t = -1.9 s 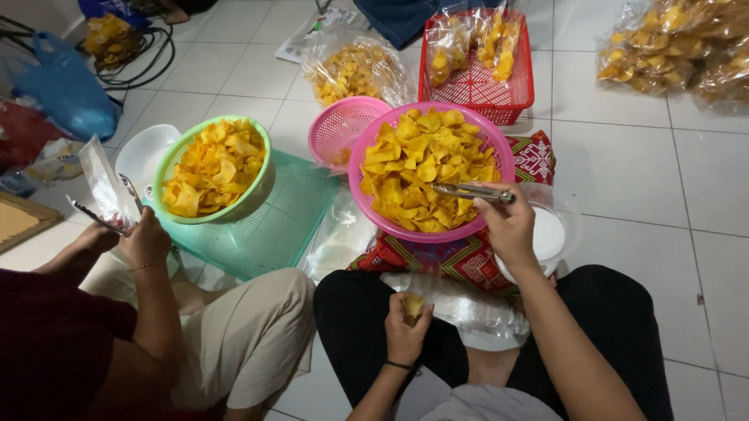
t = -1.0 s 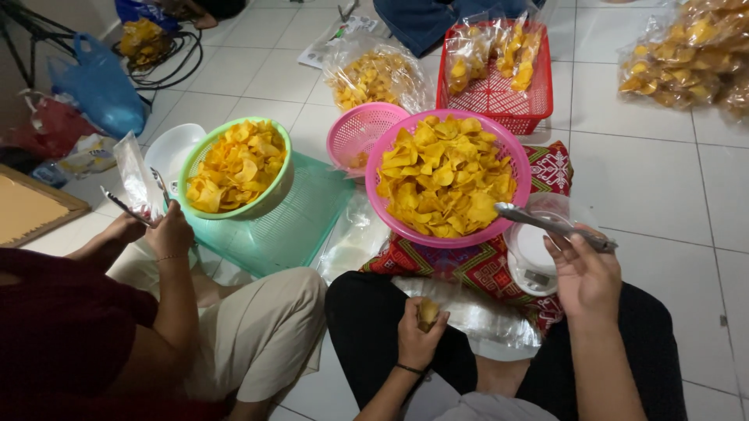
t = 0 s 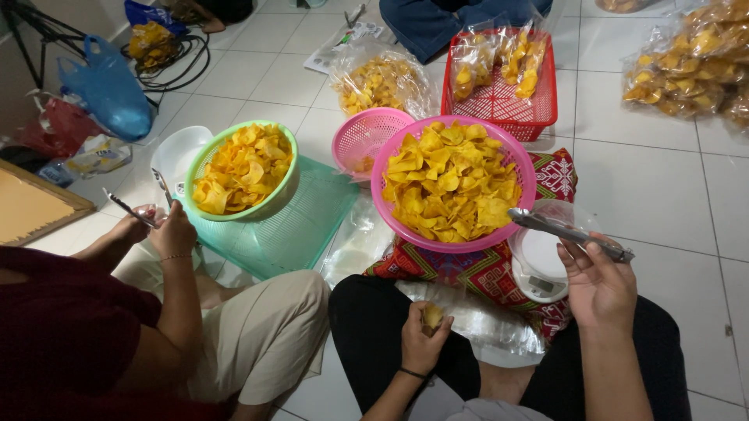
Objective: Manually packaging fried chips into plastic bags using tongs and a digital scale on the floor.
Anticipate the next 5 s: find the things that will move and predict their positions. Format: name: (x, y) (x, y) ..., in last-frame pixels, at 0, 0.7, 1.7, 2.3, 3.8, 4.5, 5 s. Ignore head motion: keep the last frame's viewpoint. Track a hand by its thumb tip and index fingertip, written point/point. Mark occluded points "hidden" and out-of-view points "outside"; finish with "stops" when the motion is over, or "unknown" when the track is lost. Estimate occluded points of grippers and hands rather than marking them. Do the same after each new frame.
metal tongs: (570, 235) (571, 235) (601, 249) (603, 252) (607, 265) (728, 249) outside
small clear plastic bag of chips: (433, 312) (433, 312) (436, 286) (439, 288) (430, 287) (544, 231) (599, 214)
large round yellow chip: (493, 212) (493, 211) (502, 236) (502, 240) (428, 282) hidden hidden
left hand: (449, 321)/(431, 307) (450, 321)/(432, 309) (451, 299)/(428, 283) (455, 299)/(432, 286) (451, 297)/(443, 267) (548, 249)/(532, 239) (586, 223)/(581, 206)
right hand: (594, 249)/(596, 235) (593, 249)/(595, 235) (635, 267)/(634, 242) (636, 269)/(639, 245) (634, 289)/(646, 257) outside outside

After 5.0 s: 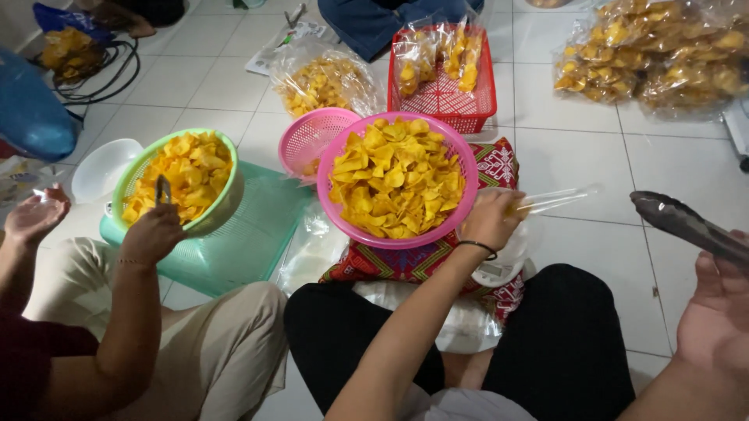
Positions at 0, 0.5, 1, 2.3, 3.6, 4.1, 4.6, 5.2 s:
metal tongs: (700, 232) (689, 229) (671, 232) (668, 234) (651, 228) (646, 228) (636, 228) (491, 228)
small clear plastic bag of chips: (536, 205) (503, 235) stops
left hand: (525, 214)/(520, 197) (470, 283)/(459, 267) (476, 319)/(479, 278) (488, 306)/(481, 278) (488, 309)/(479, 281) (489, 307)/(480, 282) (492, 308)/(482, 282) (481, 336)/(481, 292)
right hand: outside outside/(739, 241) outside/(724, 243) (748, 283)/(718, 243) (724, 283)/(701, 240) (703, 321)/(697, 239) (694, 267)/(687, 234) (502, 237)/(512, 226)

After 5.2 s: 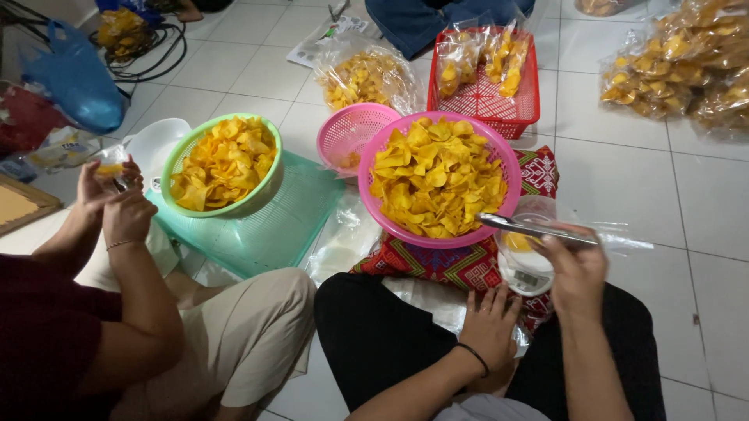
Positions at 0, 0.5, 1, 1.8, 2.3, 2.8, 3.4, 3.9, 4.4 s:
metal tongs: (538, 230) (458, 204) (476, 200) (633, 223) (494, 195) (575, 151) (599, 162) (575, 177) (552, 193)
small clear plastic bag of chips: (532, 242) (532, 242) (532, 242) (532, 242) (532, 242) (532, 242) (553, 208) (539, 220) (543, 261)
white digital scale with clear bowl: (529, 253) (529, 253) (529, 253) (529, 253) (529, 253) (545, 252) (541, 232) (531, 234) (531, 270)
yellow fried chip: hidden hidden hidden (551, 197) (431, 189) hidden hidden hidden hidden
left hand: (512, 339)/(515, 295) (514, 348)/(516, 302) (511, 346)/(514, 303) (524, 321)/(523, 294) (515, 308)/(511, 302) (521, 293)/(520, 295) (521, 287)/(517, 287) (517, 301)/(513, 290) (140, 127)/(172, 134)
right hand: (549, 240)/(560, 230) (461, 212)/(460, 196) (484, 208)/(491, 189) (660, 240)/(667, 227) (513, 199)/(515, 191) (619, 129)/(623, 125) (566, 131)/(561, 126) (516, 152)/(524, 163) (510, 172)/(514, 178)

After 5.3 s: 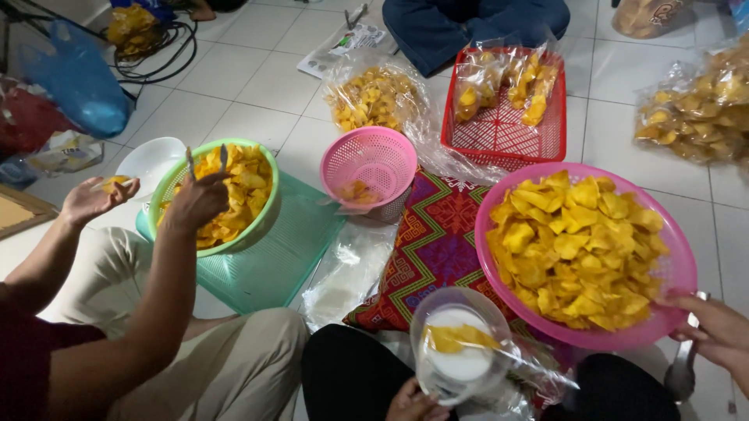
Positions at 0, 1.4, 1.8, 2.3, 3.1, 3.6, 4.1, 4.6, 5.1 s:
metal tongs: (685, 354) (666, 396) (661, 409) (663, 383) (654, 405) (650, 399) outside outside outside
small clear plastic bag of chips: (477, 343) (408, 275) (414, 278) stops
large pink colander of chips: (585, 254) (553, 285) (554, 282) (562, 279) (562, 282) (559, 281) (557, 308) stops
white digital scale with clear bowl: (458, 347) (410, 281) (411, 285) (416, 281) (419, 275) (416, 275) (412, 293) stops
left hand: (435, 397)/(433, 378) (411, 328)/(407, 338) (370, 293)/(364, 277) (393, 286)/(378, 262) (443, 316)/(390, 285) (438, 320)/(382, 287) (436, 382)/(419, 350) outside (433, 389)/(415, 366)
right hand: (666, 301)/(658, 300) (638, 334)/(639, 350) (659, 333)/(650, 347) (673, 317)/(669, 326) (635, 344)/(633, 344) (634, 342)/(632, 343) outside outside outside

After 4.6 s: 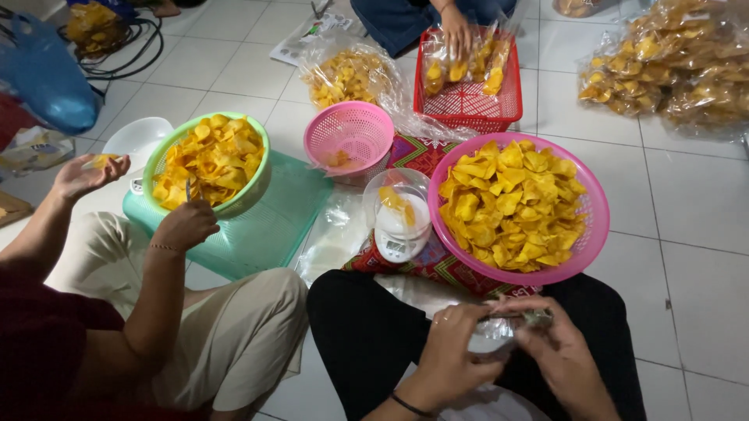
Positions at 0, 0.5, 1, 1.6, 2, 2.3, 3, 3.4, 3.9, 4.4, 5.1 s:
metal tongs: (515, 317) (560, 277) (519, 253) (558, 250) (526, 265) (536, 256) (512, 266) (483, 266) (467, 259) (496, 268) (535, 278)
small clear plastic bag of chips: (401, 210) (401, 210) (402, 211) (401, 212) (402, 212) (404, 212) (407, 219) (412, 227) (421, 234) (441, 249) (456, 279)
yellow fried chip: hidden hidden hidden hidden hidden (484, 233) (434, 251) (427, 241) (426, 233) (437, 244) (443, 268)
left hand: (500, 360)/(491, 308) (426, 285)/(409, 271) (416, 263)/(418, 268) (416, 258)/(411, 251) (418, 258)/(420, 262) (420, 258)/(422, 264) (424, 261)/(426, 260) (425, 260)/(426, 260) (452, 280)/(453, 281) (467, 293)/(468, 294) (397, 281)/(448, 273)
right hand: (522, 333)/(511, 310) (551, 296)/(566, 274) (516, 262)/(530, 243) (561, 260)/(576, 247) (520, 282)/(533, 255) (535, 269)/(545, 252) (521, 278)/(528, 262) (485, 280)/(494, 264) (466, 278)/(472, 255) (492, 289)/(502, 260) (544, 294)/(551, 270)

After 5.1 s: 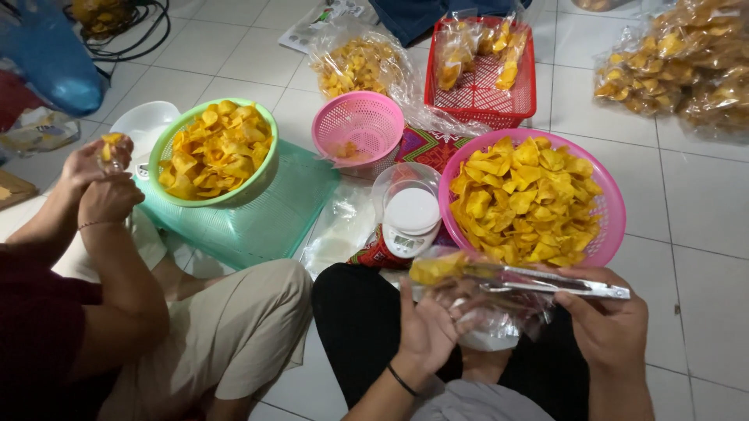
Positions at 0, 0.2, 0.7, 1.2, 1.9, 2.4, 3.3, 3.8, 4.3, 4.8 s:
metal tongs: (548, 282) (579, 291) (631, 305) (562, 312) (472, 324) (411, 289) (539, 232) (562, 229) (493, 242) hidden
small clear plastic bag of chips: (465, 278) (465, 281) (452, 257) (468, 268) (423, 295) (390, 315) hidden hidden hidden hidden
yellow fried chip: (452, 268) (478, 280) (451, 250) (475, 267) hidden hidden hidden hidden hidden hidden
left hand: (404, 278)/(456, 272) (420, 274)/(433, 270) (402, 267)/(407, 249) (415, 272)/(426, 256) (453, 348)/(449, 286) (390, 303)/(393, 295) (358, 131)/(358, 129) (380, 147)/(376, 136) (481, 293)/(469, 241) (455, 269)/(471, 258)
right hand: (557, 298)/(565, 274) (580, 310)/(585, 280) (658, 274)/(637, 277) (541, 285)/(539, 283) (462, 337)/(460, 329) (395, 302)/(398, 293) (570, 230)/(549, 225) (609, 220)/(573, 223) (507, 234)/(502, 217) (509, 316)/(507, 289)

